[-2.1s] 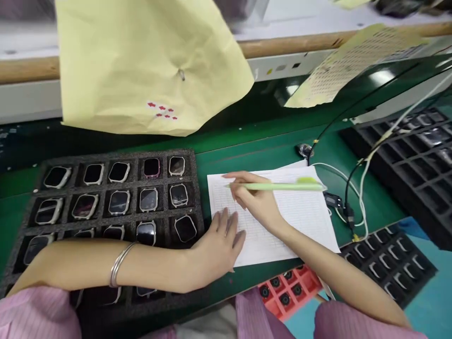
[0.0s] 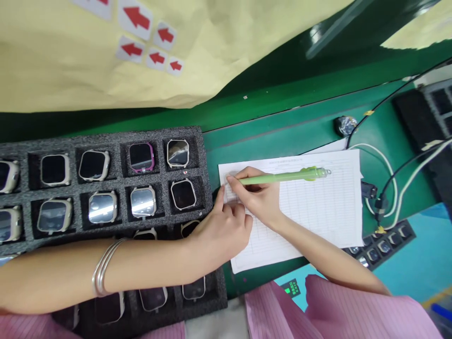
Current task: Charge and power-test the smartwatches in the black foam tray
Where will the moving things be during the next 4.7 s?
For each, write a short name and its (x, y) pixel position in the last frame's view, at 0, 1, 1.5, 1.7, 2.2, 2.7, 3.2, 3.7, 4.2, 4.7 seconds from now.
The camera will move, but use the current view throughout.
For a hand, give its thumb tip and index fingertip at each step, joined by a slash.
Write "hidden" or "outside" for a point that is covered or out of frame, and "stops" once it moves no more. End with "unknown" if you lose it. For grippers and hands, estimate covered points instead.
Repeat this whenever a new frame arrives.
right hand: (228, 176)/(235, 188) (230, 175)/(236, 188) (231, 175)/(238, 188) (233, 174)/(241, 187) (232, 175)/(238, 187) (233, 174)/(239, 187) (236, 175)/(243, 187) stops

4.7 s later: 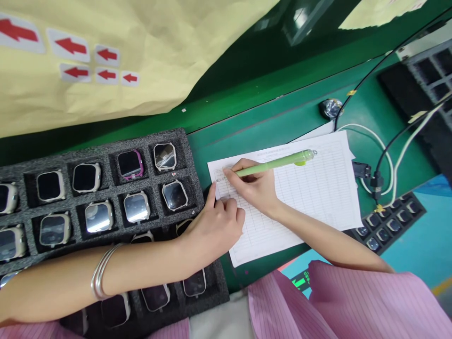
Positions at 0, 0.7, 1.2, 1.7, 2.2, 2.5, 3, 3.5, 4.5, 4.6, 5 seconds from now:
green pen: (272, 165) (271, 165) (272, 164) (278, 162) (252, 160) hidden hidden (285, 197) (311, 215) stops
white paper log sheets: (287, 196) (287, 196) (287, 196) (287, 196) (294, 205) (438, 286) hidden hidden hidden hidden hidden
left hand: (236, 220)/(230, 215) (235, 220)/(231, 215) (239, 223)/(230, 215) (240, 227)/(231, 215) (238, 222)/(237, 210) (281, 308)/(262, 236) unknown
right hand: (225, 169)/(232, 181) (225, 170)/(233, 182) (226, 170)/(233, 182) (230, 166)/(236, 178) (259, 138)/(254, 141) unknown

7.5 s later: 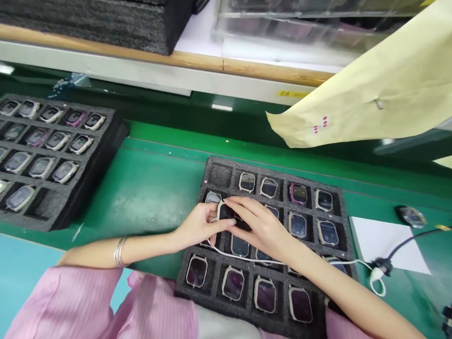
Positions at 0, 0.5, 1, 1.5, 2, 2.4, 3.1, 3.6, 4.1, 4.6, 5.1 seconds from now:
black charging puck with white cable: hidden hidden hidden (231, 217) (232, 211) hidden hidden hidden hidden hidden (240, 221)
silver smartwatch: (226, 213) (226, 217) (226, 219) (225, 172) stops
silver smartwatch: (247, 182) (247, 182) (247, 182) (248, 180) (249, 177) (244, 220) (236, 221) (239, 226) (239, 226) (240, 227) (259, 185)
left hand: (237, 222)/(230, 221) (238, 225)/(226, 229) (241, 225)/(224, 228) (247, 238)/(242, 223) (248, 238)/(237, 227) (251, 243)/(245, 222) (246, 226)/(238, 227) (250, 233)/(238, 232) (250, 233)/(240, 232) (251, 235)/(241, 233) (250, 245)/(245, 229)
right hand: (231, 220)/(223, 202) (230, 225)/(221, 209) (226, 228)/(221, 209) (223, 177)/(225, 164) (243, 180)/(245, 172) (243, 232)/(238, 210) (237, 227)/(233, 210) (240, 230)/(236, 215) (238, 233)/(235, 216) (237, 234)/(236, 218) (250, 194)/(254, 180)

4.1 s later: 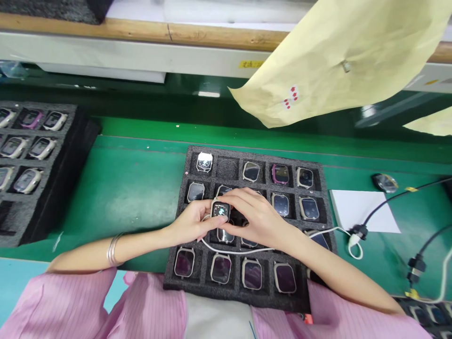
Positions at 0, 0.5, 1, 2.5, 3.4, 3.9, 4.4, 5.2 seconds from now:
silver smartwatch: (220, 212) (221, 213) (237, 168) (230, 169) stops
silver smartwatch: (251, 171) (251, 171) (251, 171) (234, 217) (234, 219) stops
left hand: (230, 217)/(223, 218) (231, 219)/(224, 218) (232, 229)/(228, 214) (245, 222)/(236, 222) (245, 224)/(233, 225) (247, 227)/(238, 225) (244, 228)/(235, 228) (245, 229)/(239, 225)
right hand: (220, 219)/(216, 203) (219, 220)/(218, 205) (230, 179)/(233, 163) (235, 225)/(235, 207) (233, 229)/(236, 206) (234, 236)/(236, 209) (234, 236)/(236, 212) (237, 235)/(240, 214)

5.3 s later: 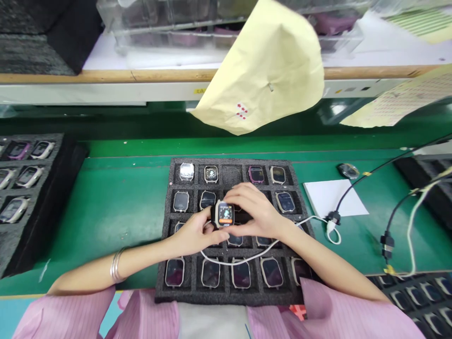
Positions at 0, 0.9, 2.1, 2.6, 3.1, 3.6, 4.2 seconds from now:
green pen: hidden hidden hidden (304, 196) (315, 200) stops
black charging puck with white cable: hidden (234, 212) hidden hidden hidden (236, 221) hidden
silver smartwatch: (225, 214) (234, 175) stops
purple smartwatch: (256, 174) (261, 188) (234, 221) (234, 223) (236, 219) (258, 178) (258, 178)
silver smartwatch: (278, 175) (278, 175) (278, 175) (278, 175) (278, 175) (280, 177) (241, 221)
left hand: (228, 231)/(224, 220) (246, 237)/(240, 219) (242, 228)/(238, 228) (244, 230)/(238, 229) (246, 238)/(241, 224) (250, 237)/(242, 228) (249, 248)/(242, 227)
right hand: (223, 223)/(225, 202) (258, 198)/(255, 179) (308, 208)/(300, 203) (308, 198)/(305, 199) (236, 228)/(234, 207) (278, 184)/(276, 172) (244, 233)/(241, 209)

